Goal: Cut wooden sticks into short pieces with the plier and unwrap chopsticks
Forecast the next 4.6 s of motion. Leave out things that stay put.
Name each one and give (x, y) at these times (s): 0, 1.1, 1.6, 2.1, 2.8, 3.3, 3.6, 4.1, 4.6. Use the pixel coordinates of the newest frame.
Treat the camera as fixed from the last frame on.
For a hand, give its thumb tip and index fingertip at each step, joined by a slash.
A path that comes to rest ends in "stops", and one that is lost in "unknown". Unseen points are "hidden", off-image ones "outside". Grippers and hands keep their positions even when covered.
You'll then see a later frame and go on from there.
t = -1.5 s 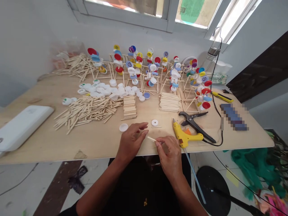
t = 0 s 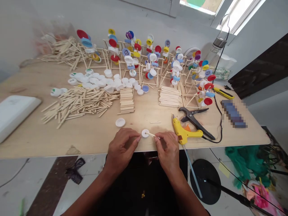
yellow hot glue gun: (182, 132) (182, 132) (182, 132) (182, 132) (181, 133) (184, 145) (170, 155) (165, 160) (165, 160)
left hand: (139, 139)/(141, 138) (137, 134)/(144, 130) (137, 134)/(143, 130) (137, 135)/(142, 132) (135, 135)/(140, 132) (136, 137)/(140, 137) (138, 138)/(140, 136) (142, 140)/(143, 138) (142, 140)/(144, 139)
right hand: (157, 137)/(154, 138) (157, 135)/(154, 137) (157, 133)/(154, 135) (168, 134)/(165, 129) (193, 136)/(183, 128) (180, 151)/(179, 149) (167, 161)/(164, 156) (161, 161)/(162, 160) (163, 160)/(164, 162)

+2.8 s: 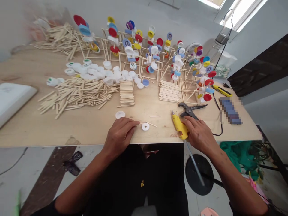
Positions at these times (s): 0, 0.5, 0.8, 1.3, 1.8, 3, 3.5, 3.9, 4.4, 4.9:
yellow hot glue gun: (180, 127) (182, 136) (168, 144) (163, 148) (164, 149) (164, 149) (172, 146) (191, 136) (200, 128) (196, 133)
left hand: (135, 127)/(140, 125) (136, 130)/(140, 130) (138, 130)/(140, 129) (142, 132)/(143, 130) (143, 133)/(144, 131) (143, 132)/(145, 131) (141, 132)/(142, 131) (139, 130)/(140, 129) stops
right hand: (191, 130)/(182, 123) (179, 143)/(178, 142) (167, 152)/(164, 147) (161, 152)/(162, 151) (162, 152)/(164, 153) (162, 150)/(165, 153) (169, 149)/(169, 143) (191, 139)/(189, 133) (199, 132)/(197, 126) (195, 135)/(193, 130)

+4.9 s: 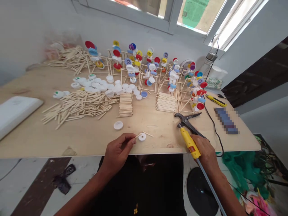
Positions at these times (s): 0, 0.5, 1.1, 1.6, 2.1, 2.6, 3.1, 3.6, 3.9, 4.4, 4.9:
yellow hot glue gun: (190, 143) (175, 136) (172, 135) (170, 132) (170, 132) (178, 133) stops
short wooden stick: (138, 136) (138, 135) (140, 137) (145, 143) (140, 142) (139, 143) (144, 148) (145, 146) (146, 144) (141, 140) (141, 139)
short wooden stick: (148, 134) (148, 134) (148, 134) (148, 134) (148, 134) (146, 134) (143, 131) (142, 131) (143, 130) (142, 131) (144, 133)
left hand: (135, 139)/(136, 139) (136, 137)/(137, 138) (138, 140)/(141, 139) (140, 144)/(143, 144) (138, 144)/(142, 143) (136, 145)/(140, 145) (139, 149)/(143, 150) (140, 146)/(144, 148) (142, 144)/(146, 145) (137, 140)/(139, 141) (137, 141)/(139, 140)
right hand: (190, 145)/(188, 139) (178, 137)/(177, 135) (171, 138)/(175, 134) (175, 138)/(174, 132) (173, 135)/(169, 132) (148, 136)/(149, 127) (150, 127)/(149, 130) (147, 131)/(148, 132) (147, 130)/(148, 133) (149, 131)/(148, 133) (150, 133)/(150, 135)

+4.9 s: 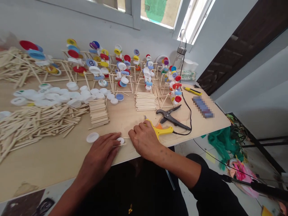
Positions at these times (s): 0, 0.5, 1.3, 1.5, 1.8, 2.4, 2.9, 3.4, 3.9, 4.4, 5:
white bottle cap with hole: (121, 141) (127, 141) (125, 142) (123, 142) (123, 142) (125, 142) (124, 143) (121, 146) (121, 146) (118, 147) (126, 147)
short wooden stick: (122, 145) (128, 146) (126, 146) (125, 145) (125, 144) (125, 146) (127, 145) (124, 145) (116, 144) (107, 145) (110, 145)
short wooden stick: (126, 138) (127, 138) (128, 139) (127, 139) (126, 138) (129, 138) (131, 137) (130, 130) stops
left hand: (118, 148)/(120, 147) (124, 149)/(127, 147) (122, 149)/(125, 148) (122, 150)/(124, 147) (122, 148)/(124, 147) (123, 149)/(126, 147) (123, 149)/(125, 148) (121, 149)/(123, 146) (111, 150)/(113, 147) (105, 149)/(105, 146) (109, 149)/(107, 147)
right hand: (132, 136)/(132, 138) (130, 137)/(132, 139) (133, 136)/(133, 139) (134, 136)/(133, 138) (133, 136)/(133, 139) (130, 137)/(130, 140) (139, 141)/(138, 142) (136, 149)/(136, 150) (124, 148)/(125, 147) (118, 150)/(121, 147) (125, 152)/(125, 144)

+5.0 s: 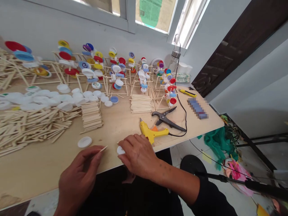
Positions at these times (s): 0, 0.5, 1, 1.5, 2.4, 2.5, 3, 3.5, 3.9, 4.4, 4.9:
white bottle cap with hole: (121, 151) (119, 149) (123, 143) stops
short wooden stick: (103, 149) (104, 149) (105, 148) (108, 149) (101, 158) (101, 156) (105, 150) (73, 149) (77, 142) (83, 141) (99, 141)
left hand: (102, 154)/(100, 151) (103, 154)/(101, 152) (103, 152)/(103, 151) (103, 154)/(105, 153) (96, 162)/(102, 161) (97, 160)/(102, 158) (98, 154)/(103, 154) (70, 154)/(75, 153) (73, 147)/(78, 146) (79, 145)/(84, 144) (95, 143)/(100, 143)
right hand: (119, 156)/(119, 148) (121, 150)/(120, 148) (126, 145)/(121, 143) (122, 148)/(117, 142) (122, 149)/(119, 149) (138, 140)/(134, 136) (158, 139)/(155, 132) (156, 142)/(153, 134) (154, 148)/(150, 139) (153, 149)/(149, 140) (153, 152)/(149, 143)

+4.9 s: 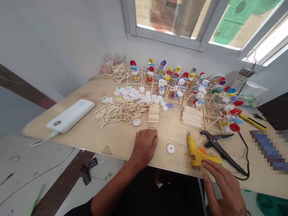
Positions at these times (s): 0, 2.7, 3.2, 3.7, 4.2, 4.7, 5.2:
black cutting pliers: (213, 141) (213, 141) (213, 141) (213, 141) (213, 141) (213, 141) (226, 142)
short wooden stick: (158, 138) (93, 108) (98, 102) (120, 119) (148, 140) stops
left hand: (155, 139)/(158, 141) (96, 110)/(94, 111) (104, 101)/(103, 100) unknown
right hand: (205, 178)/(203, 165) (162, 191)/(156, 182) (162, 199)/(155, 189) (191, 188)/(185, 176) (226, 156)/(224, 149) (221, 152)/(221, 152) (234, 156)/(231, 154)

